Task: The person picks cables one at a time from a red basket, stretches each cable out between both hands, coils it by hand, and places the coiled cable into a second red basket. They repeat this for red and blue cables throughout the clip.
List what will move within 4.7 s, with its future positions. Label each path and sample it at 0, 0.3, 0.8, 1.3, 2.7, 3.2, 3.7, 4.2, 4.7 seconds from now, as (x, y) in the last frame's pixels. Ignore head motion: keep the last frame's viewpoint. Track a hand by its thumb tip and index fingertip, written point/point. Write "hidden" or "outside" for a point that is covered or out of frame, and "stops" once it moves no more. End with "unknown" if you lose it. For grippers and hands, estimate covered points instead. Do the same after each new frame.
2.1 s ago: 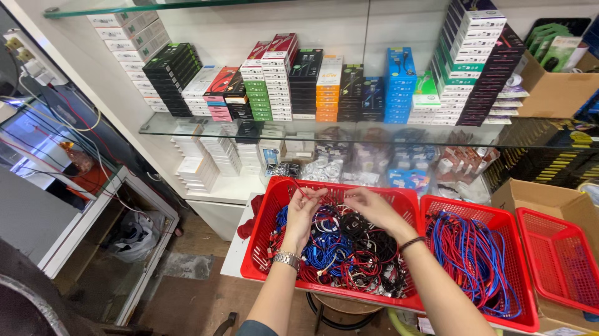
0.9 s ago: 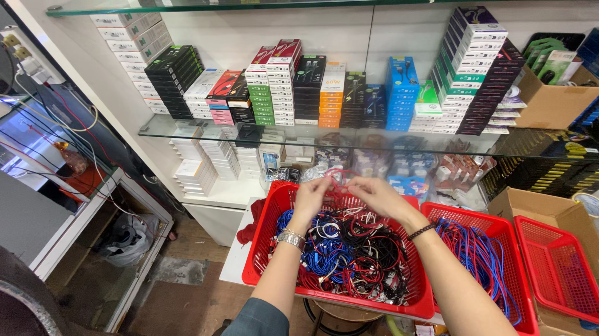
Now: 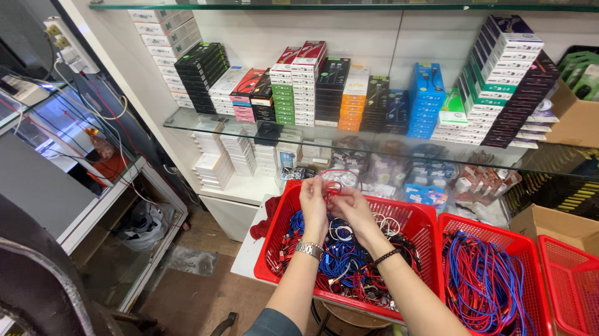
red braided cable: (333, 188) (333, 186) (297, 176) (362, 201) (372, 294) (452, 217) (427, 282) (329, 212) (375, 216)
left hand: (318, 179)/(322, 182) (305, 176)/(306, 187) (326, 207)/(334, 221) (339, 199)/(337, 201) (366, 234)/(378, 231) (334, 250)/(354, 271) (358, 221)/(364, 213) (360, 217)/(366, 225) (383, 249)/(391, 255)
right hand: (339, 194)/(339, 192) (364, 212)/(358, 219) (407, 175)/(397, 179) (406, 204)/(397, 212) (395, 317)/outside (529, 257)/(508, 253) (544, 334)/outside (457, 285)/(433, 277) (383, 208)/(367, 211)

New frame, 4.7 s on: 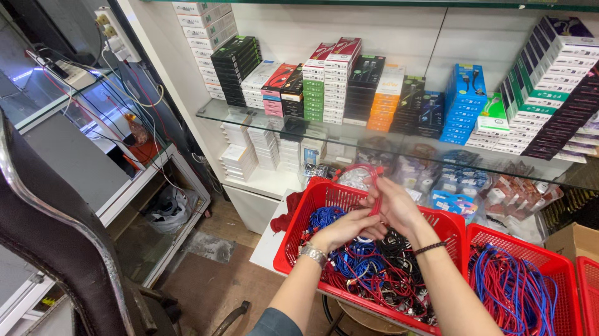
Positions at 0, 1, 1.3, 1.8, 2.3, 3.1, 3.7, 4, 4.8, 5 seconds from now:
red braided cable: (373, 187) (359, 160) (357, 179) (368, 210) (428, 223) (500, 293) (493, 305) (513, 315) hidden hidden
blue braided cable: hidden hidden hidden hidden hidden hidden hidden hidden (351, 232) (362, 222)
left hand: (376, 213)/(383, 219) (361, 157)/(379, 162) (320, 133)/(334, 142) (250, 150)/(256, 155) (440, 189)/(437, 207) (502, 227)/(493, 252) (391, 223)/(389, 221) (327, 246)/(328, 243) (370, 236)/(359, 230) (364, 212)/(365, 212)
right hand: (380, 180)/(366, 183) (364, 170)/(365, 145) (359, 199)/(346, 189) (476, 257)/(454, 248) (440, 240)/(438, 244) (487, 323)/(510, 301) (483, 323)/(488, 305) (485, 271)/(494, 273) (407, 253)/(409, 248) (404, 237)/(399, 235)

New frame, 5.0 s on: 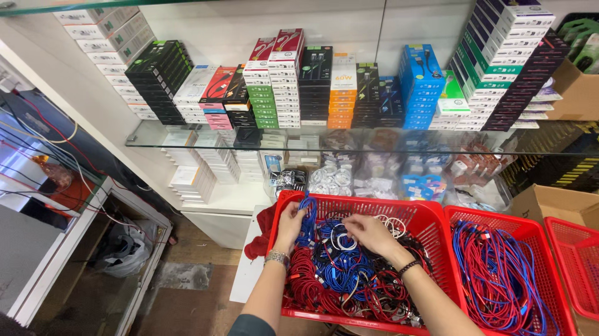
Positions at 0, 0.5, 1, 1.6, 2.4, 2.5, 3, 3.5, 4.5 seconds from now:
blue braided cable: (307, 217) (332, 183) (378, 182) (360, 197) (368, 188) (373, 186) (354, 180) (350, 171) (362, 136)
left hand: (307, 207)/(309, 206) (309, 190)/(315, 185) (353, 204)/(357, 204) (349, 177)/(357, 182) (376, 204)/(373, 201) (381, 202)/(376, 202) (324, 174)/(329, 174) (341, 171)/(344, 171) (321, 165)/(328, 164)
right hand: (346, 225)/(343, 223) (349, 187)/(340, 188) (386, 171)/(380, 179) (373, 191)/(364, 180) (380, 141)/(368, 144) (377, 145)/(365, 144) (401, 166)/(393, 168) (374, 157)/(363, 160) (394, 117)/(384, 126)

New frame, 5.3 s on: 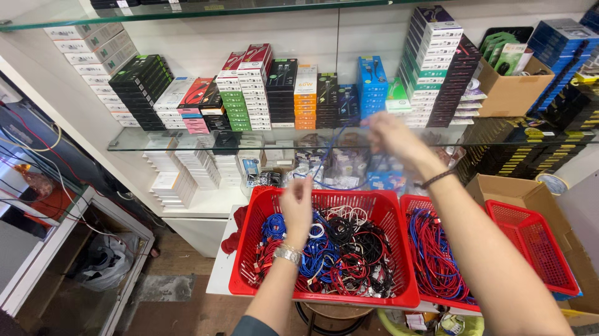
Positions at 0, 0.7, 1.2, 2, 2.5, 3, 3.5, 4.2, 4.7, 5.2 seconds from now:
blue braided cable: (332, 147) (407, 181) (390, 212) (380, 193) (420, 221) (415, 259) (423, 256) hidden hidden hidden
red braided cable: hidden hidden hidden hidden hidden hidden hidden hidden (318, 222) (331, 215)
left hand: (313, 177)/(315, 182) (285, 170)/(289, 170) (261, 170)/(273, 166) (381, 177)/(386, 171) (421, 191)/(428, 198) (418, 235)/(403, 231) (297, 225)/(296, 225) (299, 235)/(295, 236) (285, 163)/(273, 156) (323, 194)/(321, 194)
right hand: (372, 123)/(365, 126) (537, 175)/(528, 178) (513, 196)/(510, 206) (384, 162)/(376, 165) (412, 236)/(424, 211) (410, 296)/(417, 265) (414, 278)/(424, 276) (334, 243)/(336, 231) (329, 199)/(325, 201) (343, 210)/(344, 205)

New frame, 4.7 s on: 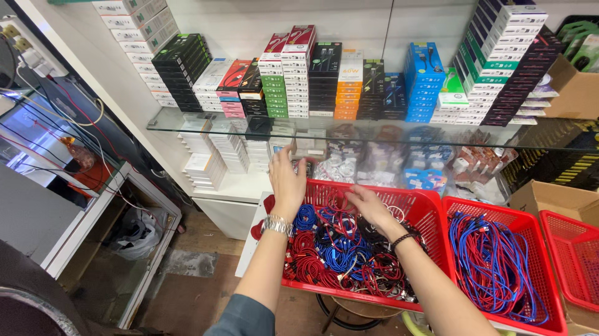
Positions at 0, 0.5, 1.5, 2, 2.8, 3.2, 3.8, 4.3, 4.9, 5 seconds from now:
red braided cable: (332, 217) (347, 210) (411, 144) (382, 169) (365, 166) (377, 132) (432, 118) (349, 175) (420, 219) (420, 219)
left hand: (303, 155)/(291, 147) (340, 189)/(337, 188) (316, 221)/(303, 203) (347, 166)/(350, 163) (357, 162)/(356, 158) (354, 154)/(359, 156) (310, 219)/(306, 220) (347, 157)/(387, 162) (298, 169)/(305, 171) (294, 167)/(302, 169)
right hand: (345, 194)/(341, 196) (359, 207)/(360, 202) (442, 127)/(429, 130) (420, 164)/(411, 165) (364, 151)/(365, 150) (393, 133)/(384, 144) (492, 73)/(484, 87) (369, 176)/(370, 185) (552, 238)/(548, 252) (565, 248)/(561, 259)

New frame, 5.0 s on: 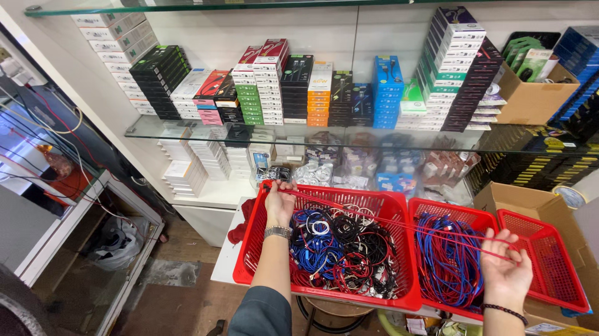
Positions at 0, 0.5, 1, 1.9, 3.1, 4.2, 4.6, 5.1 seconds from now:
red braided cable: (393, 224) (381, 224) (382, 185) (424, 268) hidden hidden hidden hidden
blue braided cable: hidden hidden (281, 227) (281, 227) (291, 227) (352, 178) (363, 225) (396, 197)
left hand: (273, 176)/(280, 178) (266, 170)/(277, 170) (387, 178)/(394, 173) (436, 238)/(425, 229) (296, 244)/(296, 230) (332, 174)/(341, 175) (343, 216)/(345, 212) (354, 185)/(337, 163)
right hand: (525, 248)/(521, 258) (502, 238)/(501, 240) (391, 158)/(382, 162) (421, 282)/(434, 263) (403, 242)/(417, 237) (350, 192)/(355, 182) (377, 209)/(380, 213) (378, 165)/(378, 172)

